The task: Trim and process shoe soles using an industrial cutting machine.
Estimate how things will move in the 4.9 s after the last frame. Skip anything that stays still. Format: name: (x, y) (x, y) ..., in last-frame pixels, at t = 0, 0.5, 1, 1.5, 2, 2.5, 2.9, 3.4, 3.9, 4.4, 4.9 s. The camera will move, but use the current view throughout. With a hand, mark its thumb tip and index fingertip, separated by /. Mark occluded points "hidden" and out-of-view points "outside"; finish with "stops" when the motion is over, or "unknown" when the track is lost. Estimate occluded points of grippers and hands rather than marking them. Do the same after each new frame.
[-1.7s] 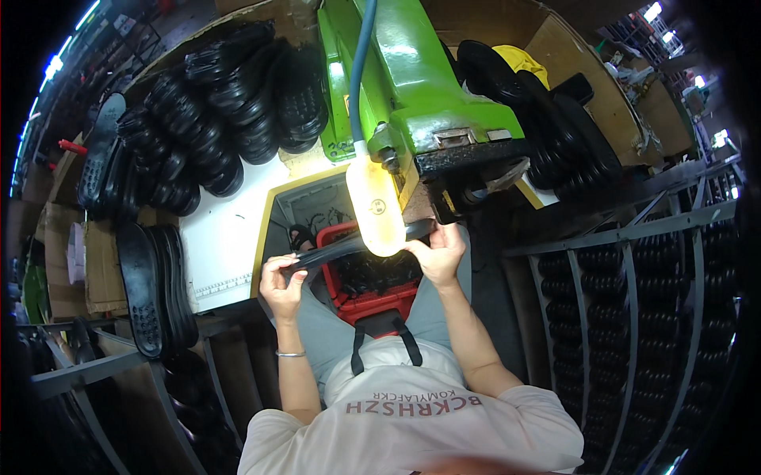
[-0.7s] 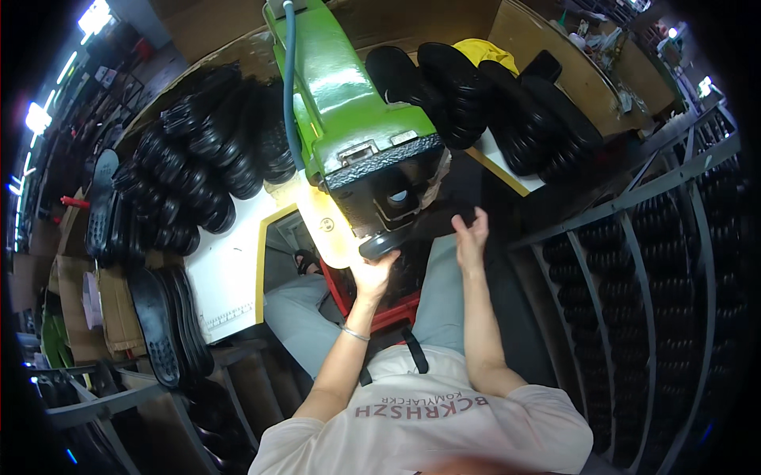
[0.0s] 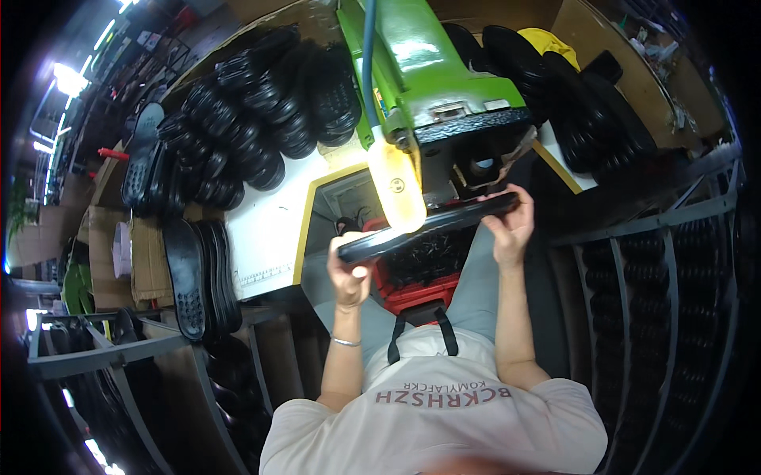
black shoe sole: (430, 222) (499, 201) (418, 220) (505, 168) (450, 59) (456, 53) (456, 53) (456, 53) hidden hidden hidden
double stack of black soles: (591, 113) (591, 113) (591, 113) (591, 113) (591, 113) (591, 113) (590, 122) (579, 167) (553, 302) (544, 287) (558, 281)
left hand: (368, 269)/(356, 237) (446, 233)/(427, 211) (341, 257)/(343, 234) (517, 270)/(530, 271) (471, 85)/(484, 65) (528, 156)/(525, 151) (568, 87)/(572, 102) (545, 150)/(542, 158) (509, 299)/(494, 276) (527, 290)/(522, 271) (571, 256)/(570, 250)
right hand: (485, 216)/(511, 184) (547, 193)/(578, 170) (451, 218)/(488, 177) (515, 241)/(526, 218) (548, 254)/(548, 248) (576, 248)/(574, 244) (639, 146)/(622, 144) (622, 186)/(599, 175) (588, 351)/(583, 321) (557, 340)/(546, 327) (570, 290)/(559, 284)

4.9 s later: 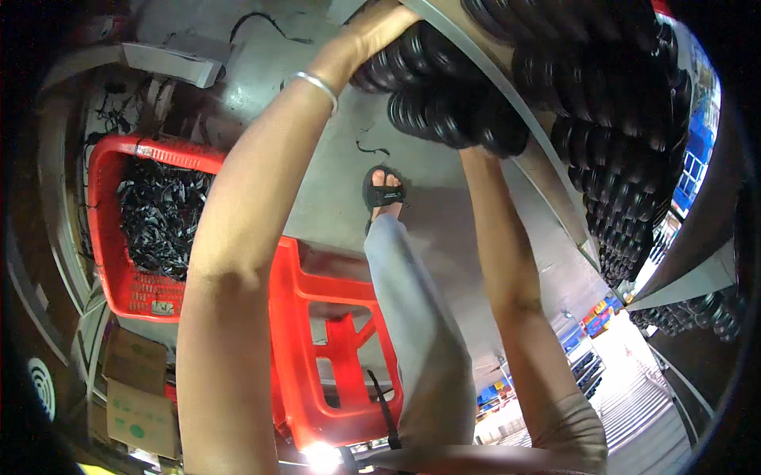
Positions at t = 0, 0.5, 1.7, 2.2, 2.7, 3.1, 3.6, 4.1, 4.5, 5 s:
double stack of black soles: (440, 83) (366, 62) (405, 33) hidden hidden hidden hidden hidden hidden hidden
double stack of black soles: hidden hidden hidden hidden hidden hidden (459, 272) (490, 146) (504, 123) (467, 73)
left hand: (434, 15)/outside outside (243, 366)/(242, 358) unknown

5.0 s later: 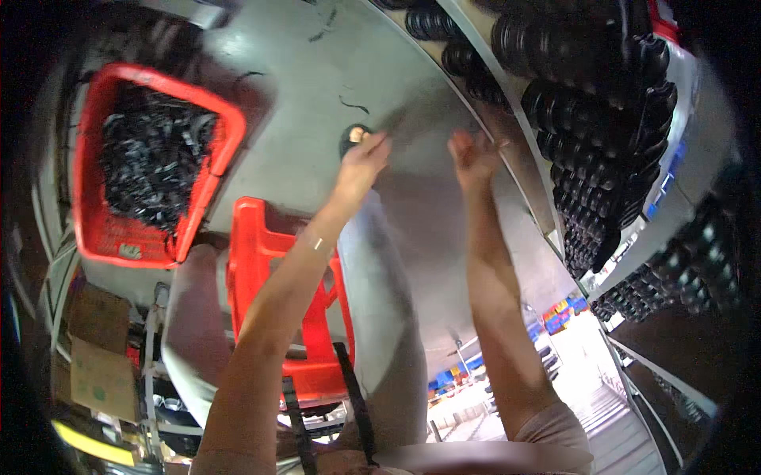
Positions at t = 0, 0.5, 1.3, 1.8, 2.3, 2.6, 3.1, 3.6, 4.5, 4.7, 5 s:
black shoe sole: hidden hidden outside outside hidden hidden hidden hidden hidden (60, 392) hidden
left hand: (387, 148)/(383, 140) (246, 323)/(249, 319) (105, 427)/(99, 426) outside outside outside unknown
right hand: (500, 139)/(479, 130) (270, 289)/(270, 264) (166, 189)/(170, 182) (128, 260)/(125, 237) (215, 292)/(214, 281) (208, 295)/(211, 289) unknown

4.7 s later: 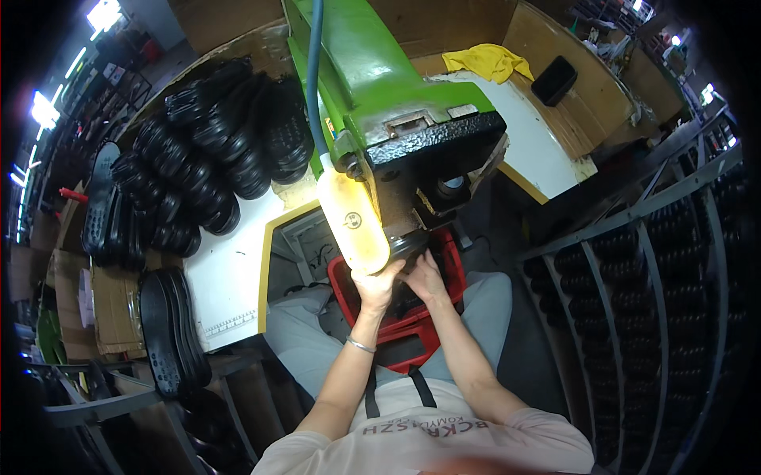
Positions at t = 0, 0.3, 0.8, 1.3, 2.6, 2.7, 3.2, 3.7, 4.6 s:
black shoe sole: (404, 249) (438, 232) (407, 248) (366, 264) (440, 230) (439, 231) (356, 271) (402, 249) (364, 268)
left hand: (399, 259)/(387, 245) (405, 254)/(391, 242) (328, 277)/(309, 265) (323, 294)/(304, 285) (399, 253)/(373, 246) (393, 251)/(368, 245) (324, 299)/(295, 292) (394, 262)/(377, 246) (346, 293)/(331, 271)
right hand: (420, 254)/(417, 238) (466, 233)/(483, 218) (458, 243)/(491, 204) (426, 254)/(452, 222) (488, 216)/(526, 178) (484, 216)/(520, 177) (414, 255)/(445, 212) (400, 257)/(412, 225) (417, 262)/(422, 242)

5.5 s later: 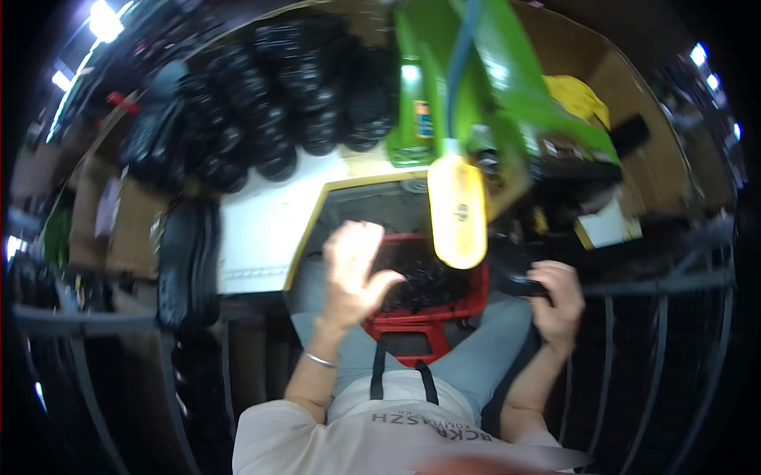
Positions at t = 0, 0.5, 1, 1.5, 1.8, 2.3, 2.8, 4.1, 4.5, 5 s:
black shoe sole: (517, 267) (613, 199) hidden hidden hidden hidden hidden (547, 107) stops
black shoe sole: (178, 261) (171, 262) (309, 314) (481, 250) (435, 254) (431, 251) (470, 248) (461, 256) (475, 257) (472, 257)
left hand: (387, 277)/(372, 237) (198, 302)/(171, 289) (266, 343)/(259, 327) (429, 273)/(411, 252) (375, 272)/(355, 256) (385, 272)/(365, 252) (411, 265)/(385, 248) (460, 262)/(450, 245) (462, 267)/(455, 248) (458, 264)/(448, 250)
right hand: (521, 292)/(526, 278) (610, 212)/(619, 198) (481, 276)/(499, 223) (514, 253)/(560, 222) (470, 256)/(522, 216) (471, 254)/(522, 225) (500, 245)/(540, 213) (466, 268)/(471, 249) (461, 267)/(479, 235) (488, 261)/(499, 240)

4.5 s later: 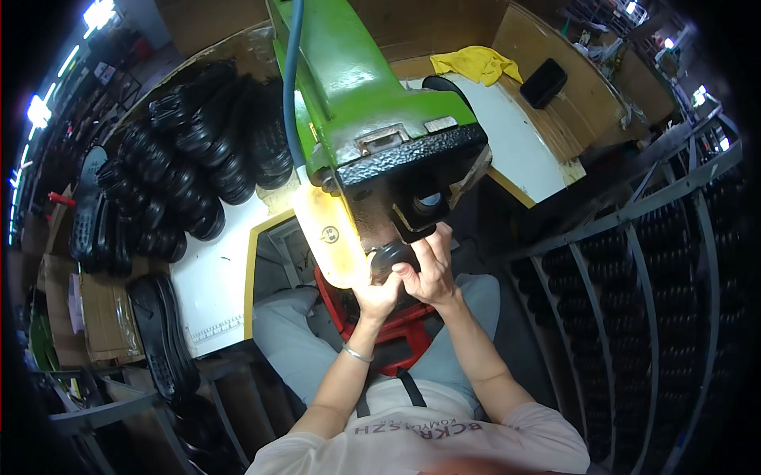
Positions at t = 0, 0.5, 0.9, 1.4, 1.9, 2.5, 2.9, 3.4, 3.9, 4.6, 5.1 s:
black shoe sole: (395, 258) (407, 255) (420, 248) (398, 253) (338, 279) (425, 242) (355, 272) (394, 254) (420, 241) (367, 274) (449, 228)
left hand: (402, 266)/(390, 249) (398, 265)/(386, 254) (394, 265)/(368, 251) (338, 281)/(315, 269) (296, 314)/(283, 305) (367, 260)/(353, 255) (317, 298)/(288, 293) (377, 270)/(359, 250) (393, 263)/(371, 251) (333, 310)/(307, 288) (390, 269)/(376, 246)
right hand: (394, 269)/(402, 233) (432, 251)/(439, 227) (455, 243)/(473, 225) (450, 240)/(480, 206) (380, 272)/(401, 237) (480, 226)/(506, 198) (411, 258)/(436, 221) (386, 264)/(401, 234) (463, 230)/(479, 219) (423, 259)/(439, 225) (485, 214)/(520, 181)

